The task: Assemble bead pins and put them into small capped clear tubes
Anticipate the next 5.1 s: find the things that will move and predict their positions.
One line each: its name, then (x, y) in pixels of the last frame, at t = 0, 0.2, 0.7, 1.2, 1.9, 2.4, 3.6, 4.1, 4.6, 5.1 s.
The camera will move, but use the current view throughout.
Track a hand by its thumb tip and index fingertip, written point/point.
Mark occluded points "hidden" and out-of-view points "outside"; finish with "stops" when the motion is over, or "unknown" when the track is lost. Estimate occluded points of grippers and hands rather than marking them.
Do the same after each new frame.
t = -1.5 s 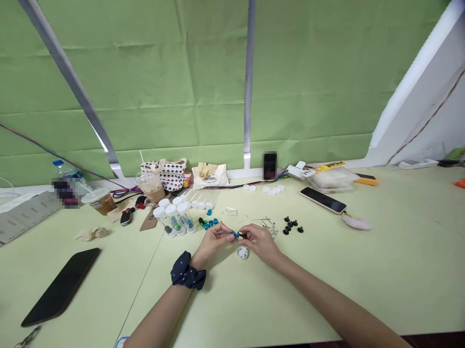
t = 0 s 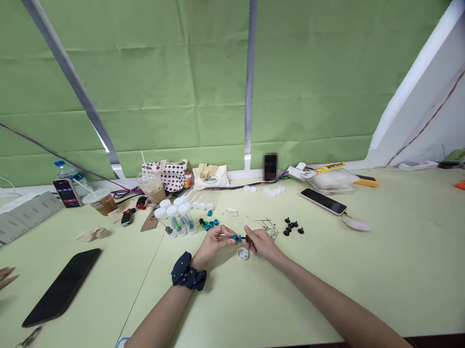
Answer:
right hand: (245, 227)/(247, 249) (244, 232)/(244, 248) (243, 232)/(243, 235) (243, 239)/(238, 237) (244, 237)/(239, 238) (246, 233)/(242, 230) (246, 233)/(242, 230) stops

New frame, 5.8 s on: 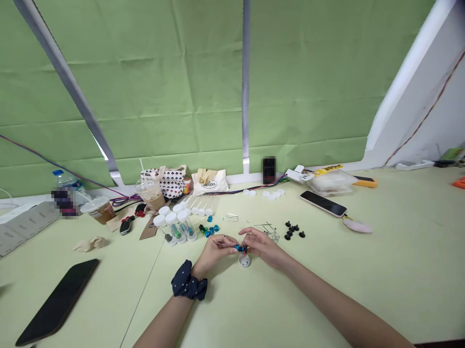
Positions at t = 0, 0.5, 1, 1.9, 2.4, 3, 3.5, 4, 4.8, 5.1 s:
blue bead pin with black base: (240, 248) (240, 249) (240, 248) (228, 237) (222, 234) (206, 230) (203, 233) (210, 230) (223, 214) (225, 224)
clear plastic tube: hidden hidden hidden hidden hidden (215, 207) (224, 230) (224, 234) stops
left hand: (238, 252)/(235, 249) (238, 253)/(236, 251) (238, 252)/(235, 250) (227, 237)/(226, 235) (223, 233)/(221, 233) (212, 229)/(213, 226) (209, 228)/(214, 225) (216, 231)/(216, 226) (231, 236)/(217, 218) (229, 233)/(219, 214)
right hand: (246, 242)/(242, 236) (246, 243)/(241, 236) (245, 243)/(241, 237) (246, 214)/(246, 215) (235, 203)/(228, 203) (214, 206)/(213, 205) (229, 236)/(223, 237) (228, 234)/(231, 220) (232, 207)/(228, 205) (229, 213)/(224, 214)

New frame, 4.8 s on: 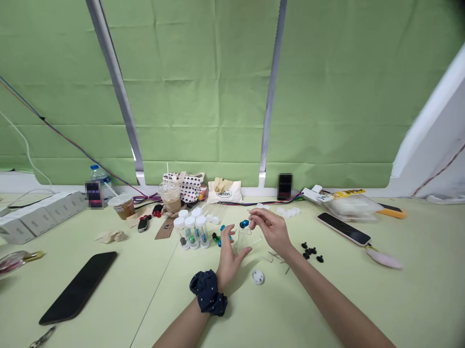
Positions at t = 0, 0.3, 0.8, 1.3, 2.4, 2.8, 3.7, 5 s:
blue bead pin with black base: (245, 223) (245, 233) (242, 240) (238, 245) (236, 246) (236, 246) (231, 247) (232, 245)
clear plastic tube: (240, 245) (240, 244) (241, 242) (237, 241) (235, 242) stops
white tube cap: (266, 208) (266, 208) (266, 208) (266, 208) (265, 210) (266, 211) (266, 211) (246, 216)
left hand: (248, 247)/(235, 227) (246, 243)/(237, 223) (245, 244)/(241, 229) (241, 245)/(241, 227) (239, 244)/(239, 231) (240, 244)/(240, 231) (241, 246)/(232, 230) (242, 245)/(236, 244)
right hand: (255, 218)/(250, 215) (250, 223)/(244, 224) (245, 228)/(240, 233) (259, 213)/(253, 214) (265, 213)/(267, 208) (265, 215)/(268, 209) (258, 229)/(254, 227) (244, 221)/(244, 211)

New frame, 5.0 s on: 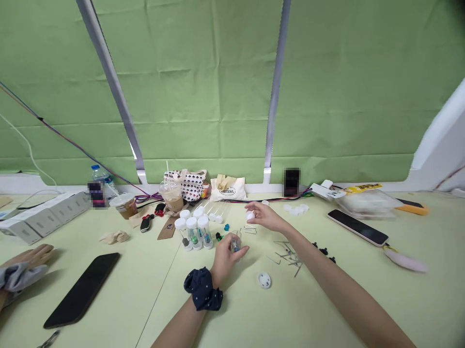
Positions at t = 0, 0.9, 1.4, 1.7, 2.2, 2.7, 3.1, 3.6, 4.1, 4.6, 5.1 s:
blue bead pin with black base: (236, 247) (236, 251) (237, 251) (236, 251) (236, 251) (218, 264) (204, 273) (181, 258) (189, 251) stops
clear plastic tube: (236, 243) (236, 247) (237, 246) (236, 247) (236, 250) (234, 252) (203, 268) (180, 254) (187, 248) stops
white tube cap: (251, 216) (236, 236) (236, 238) (235, 239) (234, 243) (232, 244) (200, 257) (175, 243) (181, 235) stops
clear plastic tube: hidden hidden hidden hidden hidden hidden hidden hidden (225, 208) (241, 232) (250, 234)
left hand: (247, 247)/(240, 246) (245, 250)/(242, 252) (246, 250)/(242, 252) (246, 250)/(243, 252) (245, 251)/(240, 253) (239, 254)/(239, 255) (209, 269)/(205, 272) (188, 257)/(182, 266) (193, 261)/(184, 257) (210, 277)/(202, 283) (234, 243)/(235, 234)
right hand: (248, 221)/(248, 210) (243, 242)/(230, 241) (244, 240)/(229, 243) (244, 241)/(230, 243) (242, 244)/(224, 243) (234, 247)/(223, 232) (222, 242)/(212, 229) unknown

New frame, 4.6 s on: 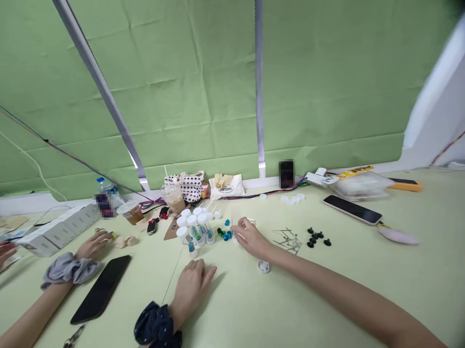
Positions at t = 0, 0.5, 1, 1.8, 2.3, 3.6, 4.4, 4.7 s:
clear plastic tube: (235, 222) (244, 223) stops
blue bead: hidden hidden hidden (236, 235) (240, 237) (252, 245) stops
thin metal pin: hidden hidden hidden hidden (279, 239) (254, 237) stops
left hand: (213, 267)/(206, 274) (232, 235)/(233, 227) (235, 234)/(239, 228) (237, 237)/(241, 232) (243, 239)/(243, 235) (254, 252)/(255, 244) stops
right hand: (237, 234)/(230, 231) (247, 236)/(240, 235) (250, 229)/(242, 227) (282, 234)/(282, 235) (281, 232)/(280, 235) (255, 227)/(256, 230) (256, 229)/(259, 233) (254, 231)/(257, 234)

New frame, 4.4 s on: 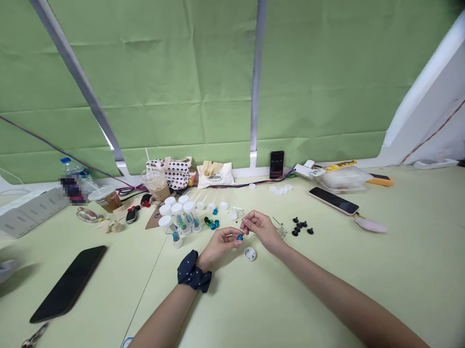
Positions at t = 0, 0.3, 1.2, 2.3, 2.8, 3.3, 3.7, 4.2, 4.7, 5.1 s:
thin metal pin: (243, 229) (242, 231) (231, 222) (238, 230) stops
small white stick: hidden hidden (254, 235) (256, 246) (250, 247) stops
left hand: (242, 243)/(244, 235) (242, 242)/(244, 235) (235, 231)/(238, 227) (239, 238)/(242, 237) (241, 239)/(243, 239) stops
right hand: (245, 219)/(247, 223) (243, 222)/(245, 225) (259, 235)/(260, 236) (259, 246)/(261, 254) (256, 251)/(254, 256) (257, 250)/(256, 258) (258, 250)/(257, 258) (256, 251)/(252, 257) (254, 252)/(250, 259) (255, 253)/(255, 262)

